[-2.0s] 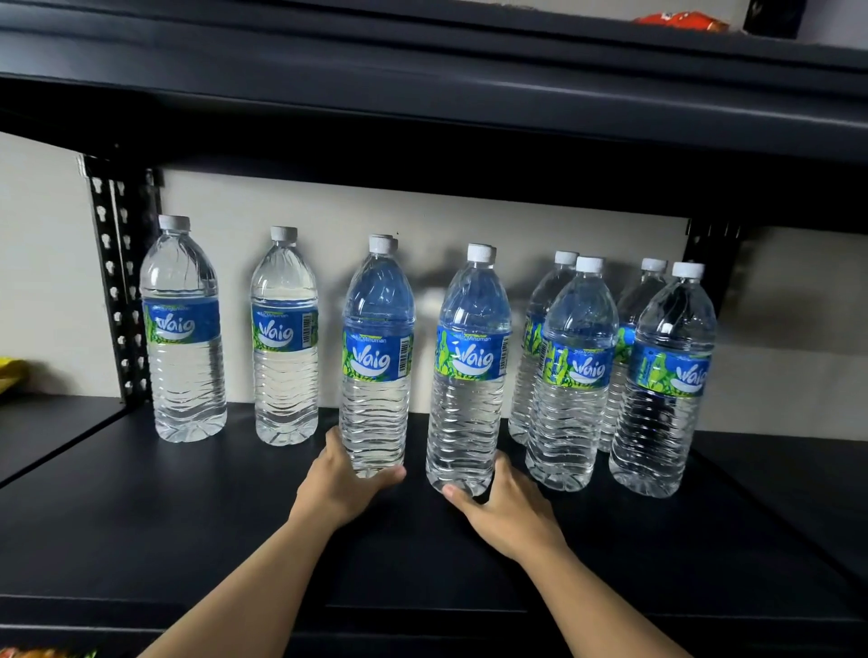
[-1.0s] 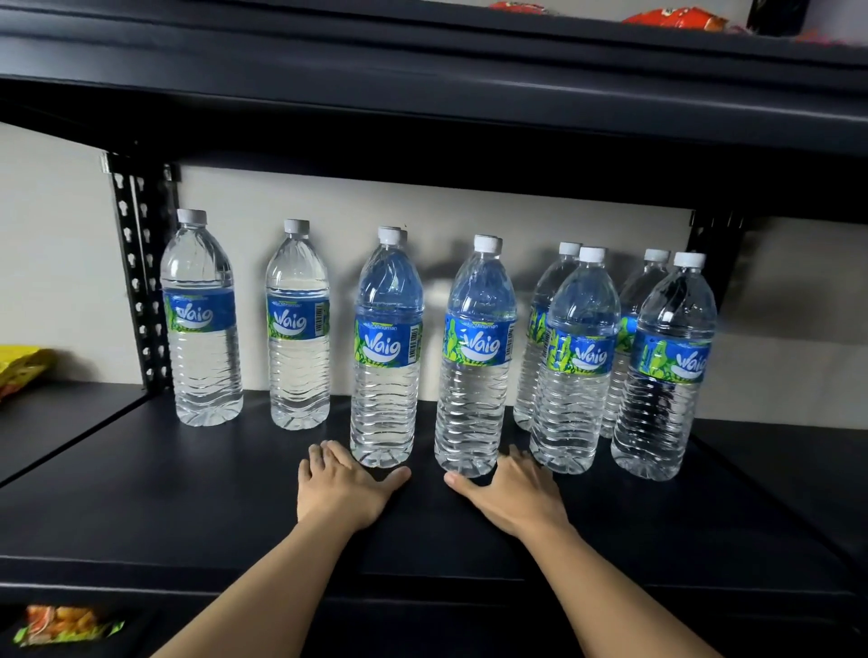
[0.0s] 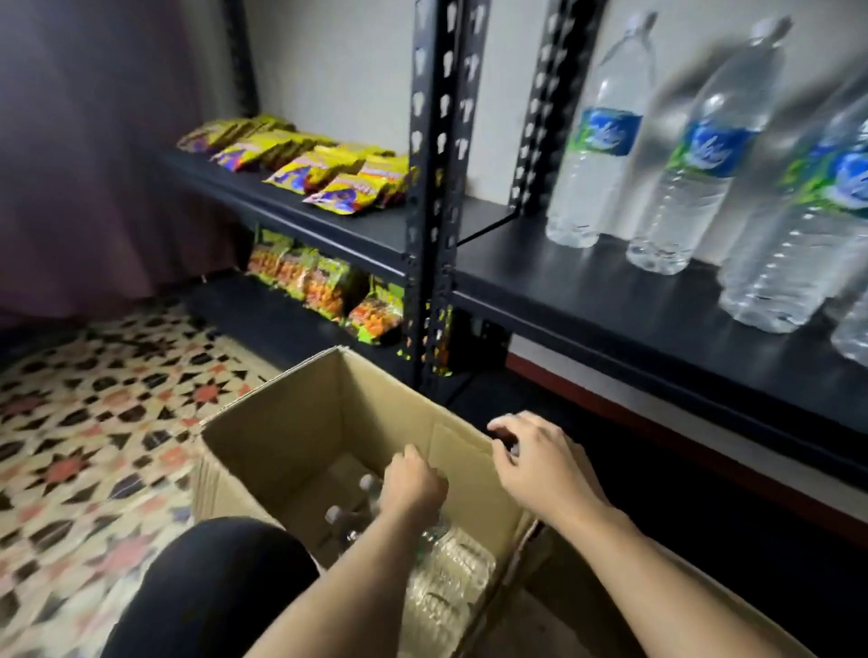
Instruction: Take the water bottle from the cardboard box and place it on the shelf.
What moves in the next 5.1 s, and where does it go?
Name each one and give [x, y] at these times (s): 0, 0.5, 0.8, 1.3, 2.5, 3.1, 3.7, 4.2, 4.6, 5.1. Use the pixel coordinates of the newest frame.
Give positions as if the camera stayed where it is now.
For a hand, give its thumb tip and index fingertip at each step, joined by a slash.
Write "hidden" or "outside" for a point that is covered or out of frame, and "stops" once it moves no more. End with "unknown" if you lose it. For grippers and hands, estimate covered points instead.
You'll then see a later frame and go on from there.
clear water bottle with blue label: [353, 537] [381, 557] [387, 571] [389, 581] [381, 436] [574, 197] [623, 111] [615, 107] [624, 113] [617, 118]
clear water bottle with blue label: [437, 543] [419, 525] [416, 529] [415, 537] [448, 408] [706, 200] [715, 154] [707, 178] [699, 176] [696, 174]
left hand: [436, 469]/[421, 458] [396, 536]/[353, 554] [399, 528]/[349, 578] [403, 551]/[367, 590] [412, 407]/[369, 417] [620, 203]/[536, 177] [656, 126]/[587, 99] [648, 115]/[582, 95] [658, 123]/[592, 103] [649, 133]/[586, 112]
right hand: [492, 441]/[484, 430] [422, 506]/[425, 496] [418, 535]/[435, 515] [394, 553]/[428, 522] [425, 430]/[471, 396] [611, 224]/[690, 203] [650, 173]/[733, 166] [628, 252]/[709, 223] [625, 253]/[670, 257] [624, 247]/[679, 253]

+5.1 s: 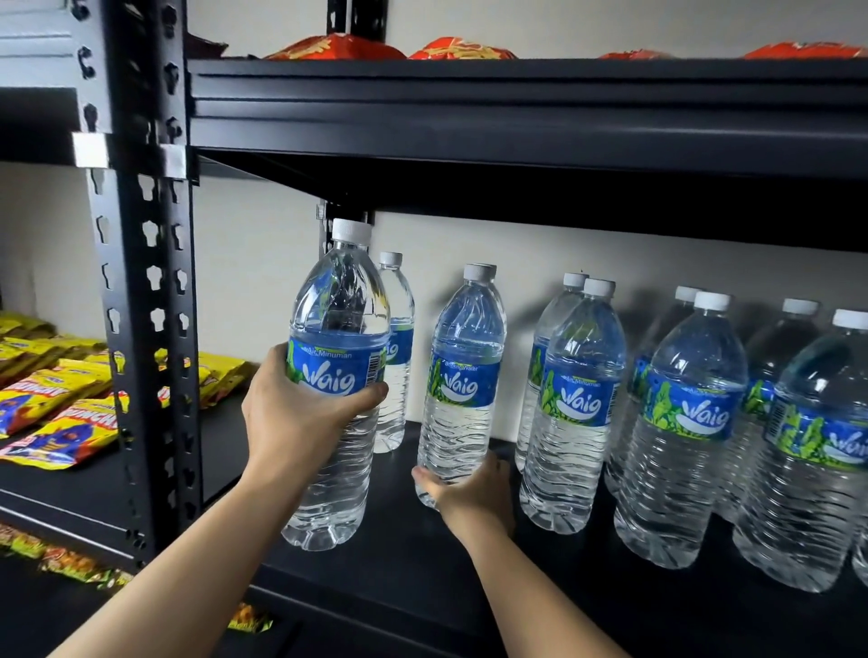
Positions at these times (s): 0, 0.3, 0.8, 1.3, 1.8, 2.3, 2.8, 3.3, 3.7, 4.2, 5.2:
clear water bottle with blue label: [335, 389] [343, 394] [345, 370] [352, 386] [351, 385] [370, 372] [369, 372] [368, 371] [366, 374] [366, 374] hidden
left hand: [384, 386]/[324, 363] [389, 387]/[331, 366] [390, 361]/[336, 340] [387, 404]/[341, 366] [378, 487]/[334, 442] [387, 461]/[347, 434] [386, 462]/[350, 442] [388, 467]/[354, 447] [371, 503]/[313, 476] outside/[430, 643] unknown
right hand: [415, 465]/[473, 453] [426, 507]/[468, 467] [432, 497]/[465, 471] [430, 501]/[461, 475] [432, 484]/[473, 456] [435, 481]/[473, 461] [438, 478]/[478, 454] [433, 483]/[474, 464] [439, 518]/[486, 490] outside unknown

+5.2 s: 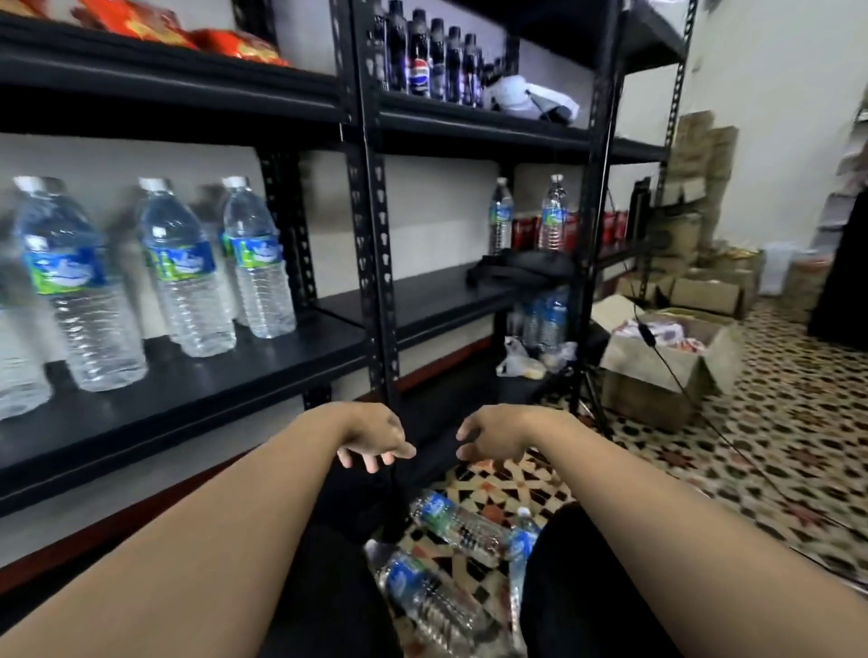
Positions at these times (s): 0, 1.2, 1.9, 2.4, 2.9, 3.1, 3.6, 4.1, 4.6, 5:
clear water bottle with blue label: [431, 600] [428, 602] [403, 613] [407, 615] [410, 492] [392, 433] [255, 299] [176, 256] [180, 261] [192, 272]
clear water bottle with blue label: [461, 526] [450, 517] [463, 568] [461, 584] [469, 486] [454, 423] [331, 281] [269, 244] [281, 265] [283, 266]
left hand: [416, 452]/[405, 456] [437, 568]/[381, 565] [439, 585]/[396, 604] [436, 602]/[401, 604] [435, 498]/[396, 495] [420, 443]/[376, 428] [301, 302]/[235, 293] [227, 252]/[148, 244] [227, 252]/[150, 250] [234, 267]/[170, 262]
right hand: [454, 456]/[457, 443] [458, 543]/[473, 503] [446, 583]/[481, 583] [444, 604]/[477, 604] [452, 514]/[492, 499] [435, 457]/[467, 433] [297, 334]/[341, 290] [240, 281]/[286, 258] [263, 314]/[294, 280] [278, 342]/[298, 320]

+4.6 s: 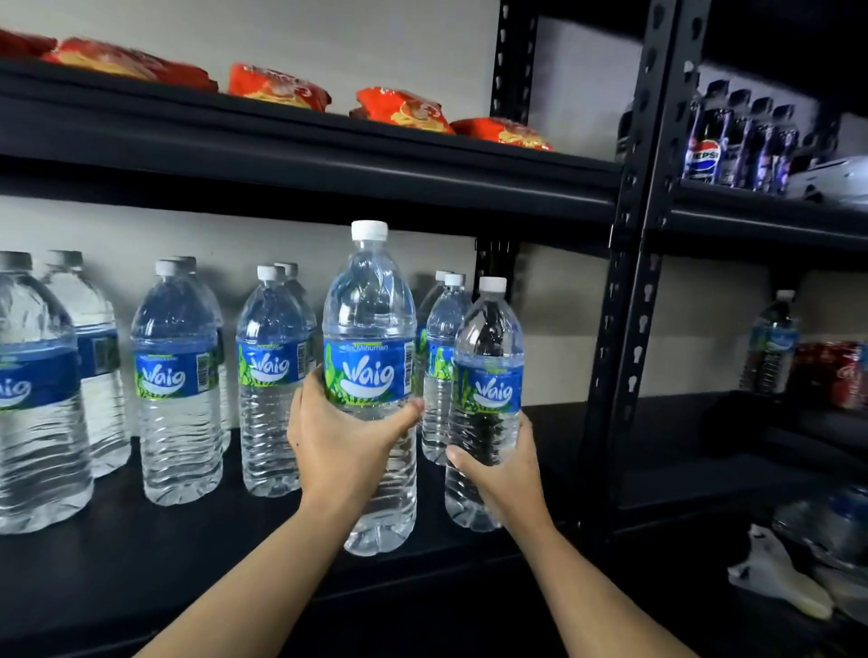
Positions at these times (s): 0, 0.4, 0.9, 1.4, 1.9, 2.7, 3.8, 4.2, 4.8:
clear water bottle with blue label: [370, 391] [383, 399] [387, 402] [397, 387] [396, 398] [393, 393] [398, 386] stops
clear water bottle with blue label: [484, 404] [483, 395] [476, 386] stops
left hand: [428, 397]/[345, 367] [429, 408]/[360, 381] [431, 409]/[361, 382] [436, 393]/[372, 370] [435, 448]/[363, 395] [428, 475]/[379, 453] [493, 639]/[453, 579] outside outside
right hand: [445, 460]/[492, 417] [453, 495]/[482, 463] [445, 475]/[479, 455] [457, 483]/[488, 462] [456, 483]/[488, 459] [454, 485]/[491, 462] outside/[565, 647] outside outside

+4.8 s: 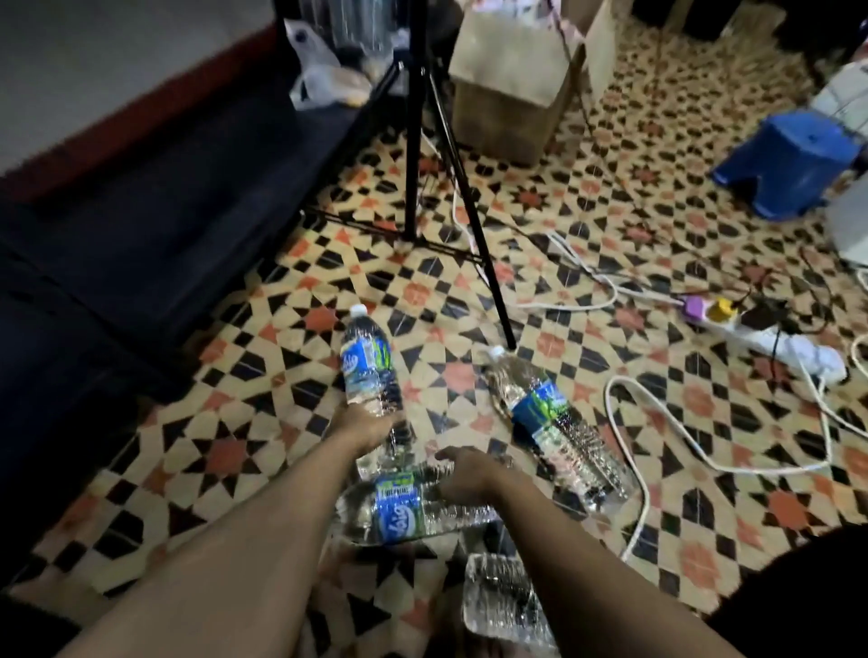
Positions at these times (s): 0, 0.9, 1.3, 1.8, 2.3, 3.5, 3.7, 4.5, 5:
clear water bottle with blue label: [373, 391] [318, 411] [326, 431] [355, 456] [352, 464] hidden hidden hidden hidden
clear water bottle with blue label: [423, 505] [466, 461] [459, 451] [445, 452] [441, 451] hidden hidden hidden hidden
left hand: [410, 408]/[362, 410] [341, 468]/[295, 422] [368, 431]/[330, 448] [392, 458]/[326, 450] [388, 462]/[329, 456] unknown
right hand: [432, 490]/[436, 452] [441, 476]/[486, 438] [425, 448]/[480, 424] [409, 471]/[460, 446] [411, 463]/[457, 440] unknown

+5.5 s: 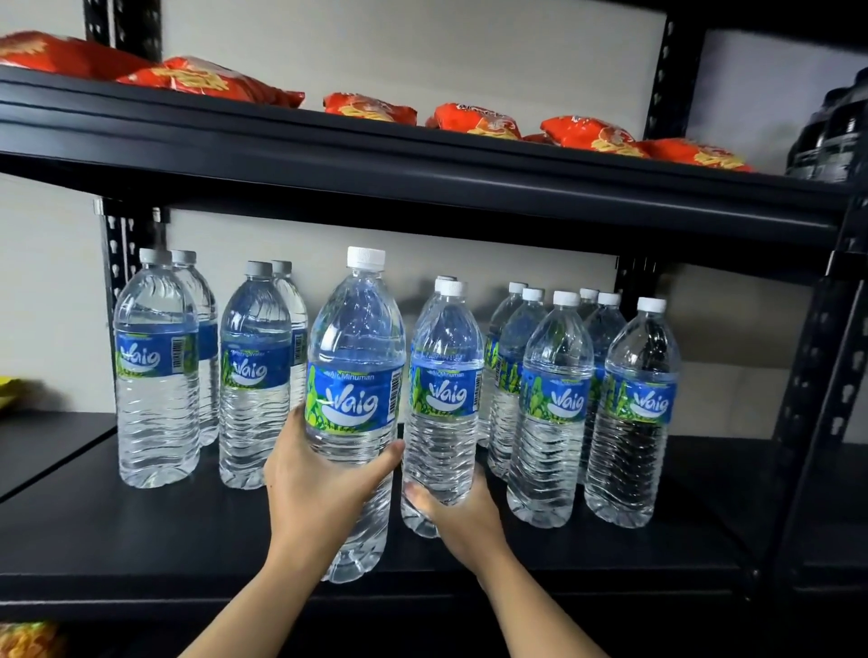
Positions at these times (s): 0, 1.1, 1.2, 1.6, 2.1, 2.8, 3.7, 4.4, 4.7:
clear water bottle with blue label: [353, 415] [355, 395] [355, 395] [355, 411] [363, 403] [360, 401] [359, 401] [366, 410] hidden
left hand: [405, 442]/[343, 406] [401, 420]/[343, 387] [397, 419]/[341, 390] [396, 443]/[341, 396] [392, 483]/[351, 447] [389, 479]/[350, 453] [387, 522]/[326, 472] [637, 645]/[595, 619] outside
right hand: [405, 491]/[442, 460] [407, 524]/[450, 474] [408, 523]/[446, 476] [411, 523]/[445, 480] [416, 510]/[462, 465] [416, 504]/[462, 466] [418, 514]/[466, 469] outside outside

